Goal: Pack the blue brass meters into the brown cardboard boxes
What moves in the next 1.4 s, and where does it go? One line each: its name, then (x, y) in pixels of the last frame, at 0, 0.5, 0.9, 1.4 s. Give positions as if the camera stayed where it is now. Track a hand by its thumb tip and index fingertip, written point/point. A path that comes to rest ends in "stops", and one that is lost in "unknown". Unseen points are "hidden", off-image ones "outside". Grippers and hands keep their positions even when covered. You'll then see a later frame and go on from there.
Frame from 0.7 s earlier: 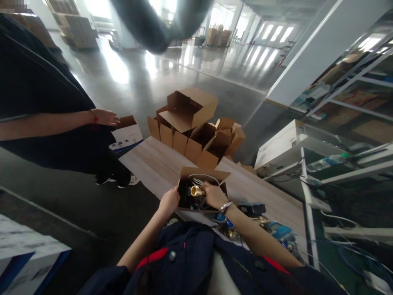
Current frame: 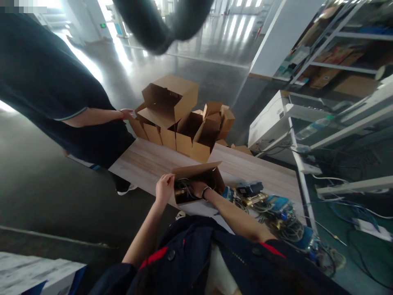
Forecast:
blue brass meter with cable: (185, 190) (194, 189) hidden hidden
brown cardboard box: (196, 185) (195, 185) (197, 193) (196, 190)
left hand: (173, 179)/(176, 178) (179, 184)/(173, 178) (186, 205)/(186, 185) (186, 204)/(190, 186)
right hand: (190, 187)/(188, 185) (207, 182)/(207, 173) (213, 204)/(202, 181) (207, 206)/(197, 185)

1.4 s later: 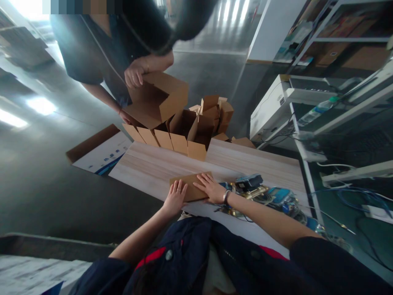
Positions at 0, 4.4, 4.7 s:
blue brass meter with cable: hidden (285, 245) (226, 211)
brown cardboard box: (192, 188) (152, 172) (152, 172)
brown cardboard box: hidden (181, 187) (174, 179)
left hand: (184, 202)/(187, 185) (216, 201)/(207, 201) (188, 186)/(191, 182)

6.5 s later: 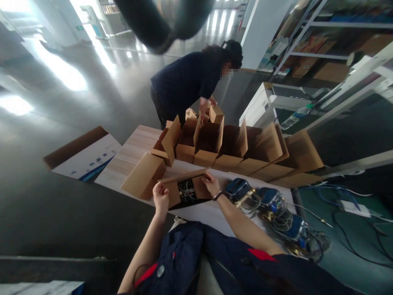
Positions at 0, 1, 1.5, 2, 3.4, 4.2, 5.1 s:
brown cardboard box: (186, 189) (186, 191) (186, 190) (186, 192) (189, 195) (141, 172) (136, 179)
brown cardboard box: (303, 159) (303, 159) (303, 159) (303, 159) (303, 159) (304, 155) (224, 192)
left hand: (167, 188)/(161, 182) (164, 187)/(162, 184) (164, 187)/(162, 184) (165, 188)/(165, 186) (186, 217)/(181, 195) (152, 168)/(141, 161) (214, 203)/(217, 183)
right hand: (200, 178)/(200, 173) (205, 178)/(203, 176) (206, 180)/(202, 176) (200, 181)/(196, 178) (197, 197)/(200, 182) (310, 178)/(331, 166) (199, 211)/(199, 207)

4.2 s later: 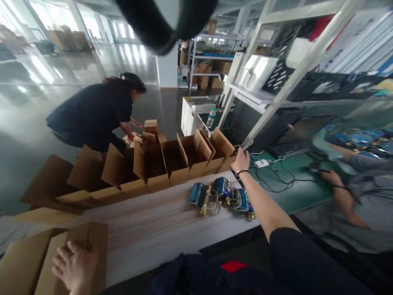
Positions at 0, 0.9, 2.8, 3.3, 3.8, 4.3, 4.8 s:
blue brass meter with cable: (243, 202) (243, 202) (239, 240) (229, 235) (203, 212) (182, 190) (175, 197)
brown cardboard box: (77, 258) (69, 276) stops
brown cardboard box: (225, 149) (181, 222) (168, 222) (168, 222) (162, 210) (149, 241) (154, 240)
left hand: (93, 241)/(70, 242) (172, 244)/(169, 218) (259, 273)/(247, 226) (233, 256)/(227, 219) (155, 220)/(138, 210) (120, 243)/(119, 239) (128, 240)/(121, 237)
right hand: (234, 164)/(239, 151) (164, 263)/(163, 257) unknown

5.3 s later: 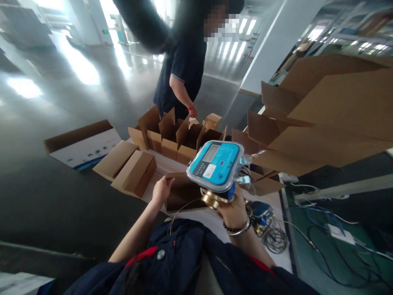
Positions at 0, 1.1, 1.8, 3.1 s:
blue brass meter with cable: (218, 172) (182, 200) (183, 200) hidden
brown cardboard box: (183, 193) (195, 193) (194, 192) (189, 198)
left hand: (172, 180)/(170, 181) (175, 180)/(174, 182) (172, 178)/(169, 179) (172, 192)/(172, 193)
right hand: (223, 177)/(216, 178) (192, 201)/(181, 194) (183, 198)/(179, 193) (204, 191)/(201, 191)

